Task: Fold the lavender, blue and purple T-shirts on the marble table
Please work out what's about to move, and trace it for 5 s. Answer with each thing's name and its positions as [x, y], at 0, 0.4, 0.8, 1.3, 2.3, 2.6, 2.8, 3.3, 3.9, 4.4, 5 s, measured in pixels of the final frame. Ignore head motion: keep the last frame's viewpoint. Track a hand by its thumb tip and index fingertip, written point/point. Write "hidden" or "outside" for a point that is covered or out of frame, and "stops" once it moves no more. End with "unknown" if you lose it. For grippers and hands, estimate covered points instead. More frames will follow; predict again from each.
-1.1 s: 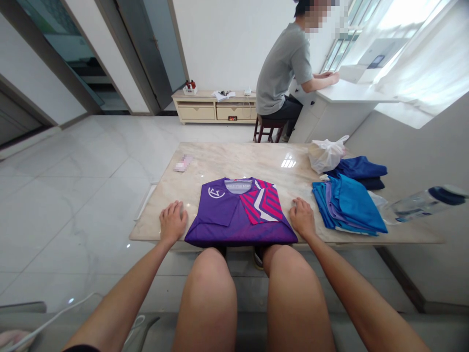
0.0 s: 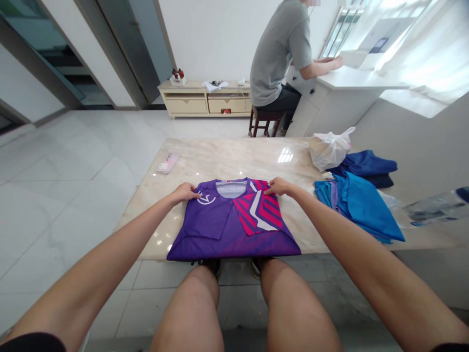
purple T-shirt with pink stripes: [233, 222] [233, 221] [233, 220] [231, 210] stops
left hand: [205, 200]/[196, 197] [206, 195]/[199, 192] [202, 196]/[197, 193] [193, 172]/[187, 173] [179, 212]/[185, 209] [179, 221]/[188, 218] [177, 220]/[187, 216] [173, 230]/[181, 229] [171, 232]/[178, 230] [175, 240]/[177, 241] [207, 240]/[208, 241]
right hand: [262, 196]/[270, 192] [260, 190]/[272, 187] [262, 188]/[270, 187] [270, 165]/[272, 165] [278, 205]/[269, 203] [280, 210]/[271, 209] [279, 211]/[271, 209] [287, 218]/[280, 217] [290, 219]/[289, 221] [296, 227]/[292, 226] [259, 237]/[255, 237]

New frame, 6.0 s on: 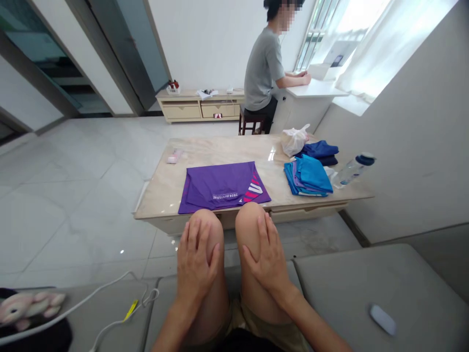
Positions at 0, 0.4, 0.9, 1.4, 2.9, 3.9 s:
left hand: [214, 244]/[210, 221] [214, 244]/[210, 222] [213, 241]/[208, 219] [207, 244]/[201, 221] [200, 246]/[192, 224] [179, 241]/[171, 222]
right hand: [248, 245]/[261, 218] [251, 242]/[264, 217] [262, 241]/[277, 216] [258, 241]/[270, 216] [253, 240]/[264, 214] [252, 240]/[262, 214]

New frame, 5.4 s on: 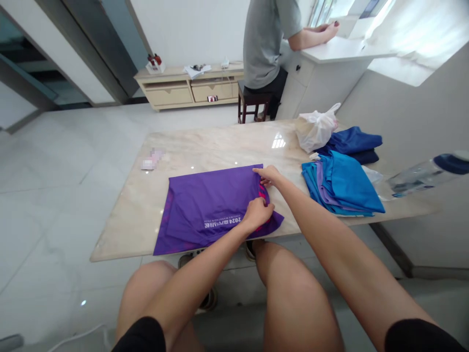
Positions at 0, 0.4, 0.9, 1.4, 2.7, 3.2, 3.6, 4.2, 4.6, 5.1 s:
purple T-shirt with pink stripes: [216, 207] [215, 206] [207, 208] [212, 213] [205, 210] [202, 211] [197, 189] [189, 180] [179, 177] [193, 194]
left hand: [270, 205]/[269, 210] [243, 207]/[243, 215] [181, 223]/[179, 229] [169, 231]/[171, 234] [174, 201]/[171, 210] [174, 203]/[172, 206] [144, 190]/[147, 190] [128, 181]/[133, 185] [105, 180]/[111, 185] [133, 184]/[129, 192]
right hand: [253, 170]/[258, 175] [242, 163]/[244, 169] [188, 171]/[194, 173] [180, 174]/[183, 180] [217, 200]/[220, 199] [214, 201]/[220, 201] [211, 175]/[217, 177] [180, 155]/[190, 157] [177, 154]/[192, 157] [196, 162]/[206, 165]

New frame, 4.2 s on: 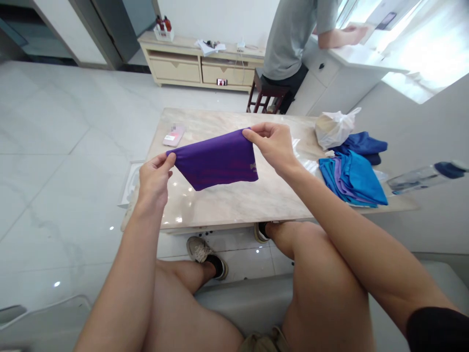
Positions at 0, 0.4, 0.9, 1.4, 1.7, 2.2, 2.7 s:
purple T-shirt with pink stripes: [216, 160] [208, 156] [215, 174] [224, 190] [224, 189] [206, 183] [199, 187]
left hand: [178, 150]/[173, 156] [167, 143]/[163, 150] [177, 155]/[171, 162] [206, 196]/[201, 197] [213, 214]/[209, 206] [208, 208]/[205, 199] [183, 202]/[184, 201]
right hand: [241, 130]/[244, 134] [243, 127]/[248, 134] [241, 141]/[246, 146] [245, 174]/[249, 177] [240, 178]/[242, 169] [236, 182]/[236, 182] [229, 186]/[226, 182]

